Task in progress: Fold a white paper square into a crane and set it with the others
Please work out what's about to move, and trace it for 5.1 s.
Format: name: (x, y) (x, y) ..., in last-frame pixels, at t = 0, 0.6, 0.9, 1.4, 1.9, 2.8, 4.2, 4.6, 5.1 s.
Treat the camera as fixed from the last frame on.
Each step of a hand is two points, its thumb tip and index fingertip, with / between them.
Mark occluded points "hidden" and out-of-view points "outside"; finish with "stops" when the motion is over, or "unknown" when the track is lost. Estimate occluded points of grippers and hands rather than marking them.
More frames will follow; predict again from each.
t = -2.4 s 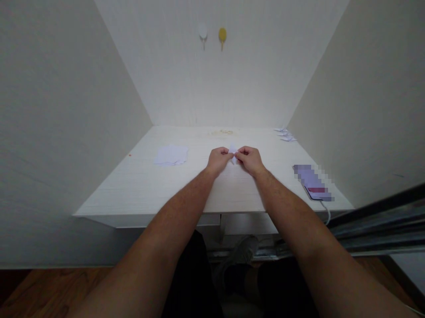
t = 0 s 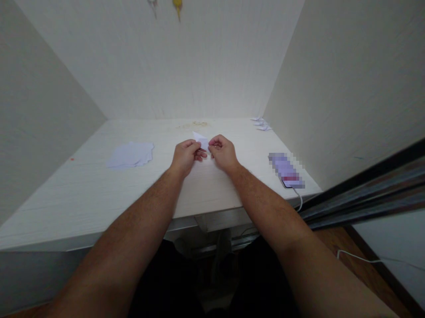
left hand: (202, 144)/(200, 148) (204, 146)/(203, 148) (202, 144)/(202, 147) (199, 143)/(199, 146) (200, 144)/(201, 147) (201, 143)/(201, 147) (205, 147)/(200, 140) (208, 151)/(204, 140) (209, 152)/(205, 140)

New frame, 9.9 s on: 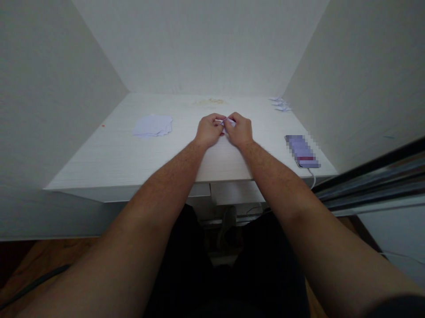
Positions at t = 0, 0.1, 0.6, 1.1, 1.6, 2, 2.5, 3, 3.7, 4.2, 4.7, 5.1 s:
right hand: (225, 120)/(226, 123) (226, 120)/(227, 124) (224, 124)/(225, 129) (223, 127)/(225, 130) (224, 131)/(224, 129) (225, 131)/(227, 130) (224, 130)/(226, 131) (227, 128)/(227, 130) (230, 130)/(226, 130) (230, 127)/(228, 127) stops

